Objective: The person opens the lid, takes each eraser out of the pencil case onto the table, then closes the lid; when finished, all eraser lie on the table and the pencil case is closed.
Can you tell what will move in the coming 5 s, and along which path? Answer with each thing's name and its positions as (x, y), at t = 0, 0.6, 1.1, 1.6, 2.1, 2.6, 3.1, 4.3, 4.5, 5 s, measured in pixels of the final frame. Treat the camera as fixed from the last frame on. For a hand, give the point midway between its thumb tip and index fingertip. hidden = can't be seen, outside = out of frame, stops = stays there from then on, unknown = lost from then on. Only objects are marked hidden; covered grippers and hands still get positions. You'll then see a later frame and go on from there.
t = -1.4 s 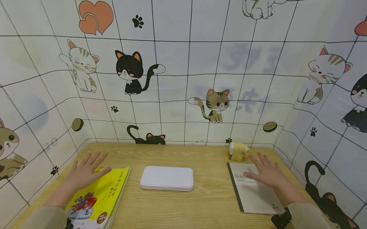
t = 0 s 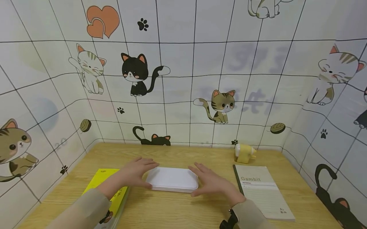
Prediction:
white plastic pencil case: (173, 179) (172, 179) (173, 179) (172, 179) (172, 178) (173, 177) (173, 175) (174, 172) stops
left hand: (158, 176) (161, 178) (163, 178) (164, 178) (164, 177) (164, 165) (143, 138) (152, 168) (153, 170) (154, 173)
right hand: (192, 180) (185, 181) (185, 181) (185, 181) (186, 179) (186, 174) (191, 163) (198, 158) stops

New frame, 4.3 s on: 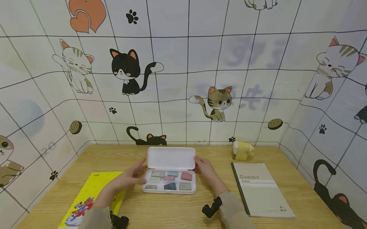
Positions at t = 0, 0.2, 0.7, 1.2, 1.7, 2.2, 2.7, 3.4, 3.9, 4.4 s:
right hand: (196, 158) (196, 158) (195, 160) (196, 159) (196, 159) (199, 163) (195, 175) (190, 187) stops

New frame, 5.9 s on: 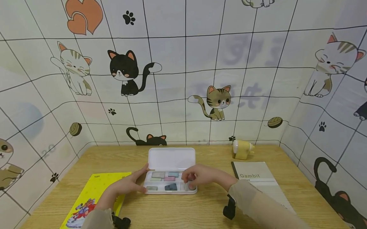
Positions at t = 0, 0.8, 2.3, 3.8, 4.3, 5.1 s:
light grey eraser: (187, 185) (189, 173) (206, 165) (205, 170) stops
right hand: (189, 186) (190, 168) (207, 161) stops

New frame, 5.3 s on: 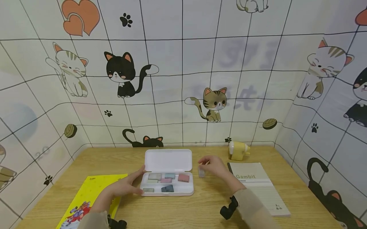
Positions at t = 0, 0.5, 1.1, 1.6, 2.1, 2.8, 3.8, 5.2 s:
dusty pink eraser: (183, 178) (183, 178) (183, 178) (183, 178) (184, 178) (183, 178) (183, 174) (206, 164)
right hand: (201, 165) (191, 174) (186, 176) (185, 177) (185, 179) (184, 179) (183, 175) (207, 164)

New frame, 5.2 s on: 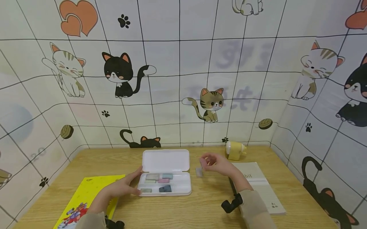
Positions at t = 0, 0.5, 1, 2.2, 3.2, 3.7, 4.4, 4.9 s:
dusty pink eraser: (204, 163) (208, 165) (209, 169) (208, 171) hidden hidden hidden hidden
right hand: (204, 164) (210, 165) (210, 169) (209, 171) (197, 170) (183, 170) (170, 176) (170, 178)

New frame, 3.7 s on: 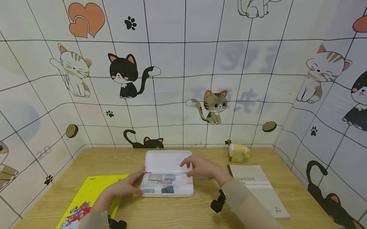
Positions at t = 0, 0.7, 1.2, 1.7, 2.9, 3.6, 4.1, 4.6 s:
light blue eraser: (170, 177) (170, 177) (170, 177) (170, 176) (172, 176) (178, 173) (186, 171) (198, 168)
right hand: (186, 172) (173, 177) (173, 179) (173, 178) (174, 178) (179, 174) (187, 172) (199, 168)

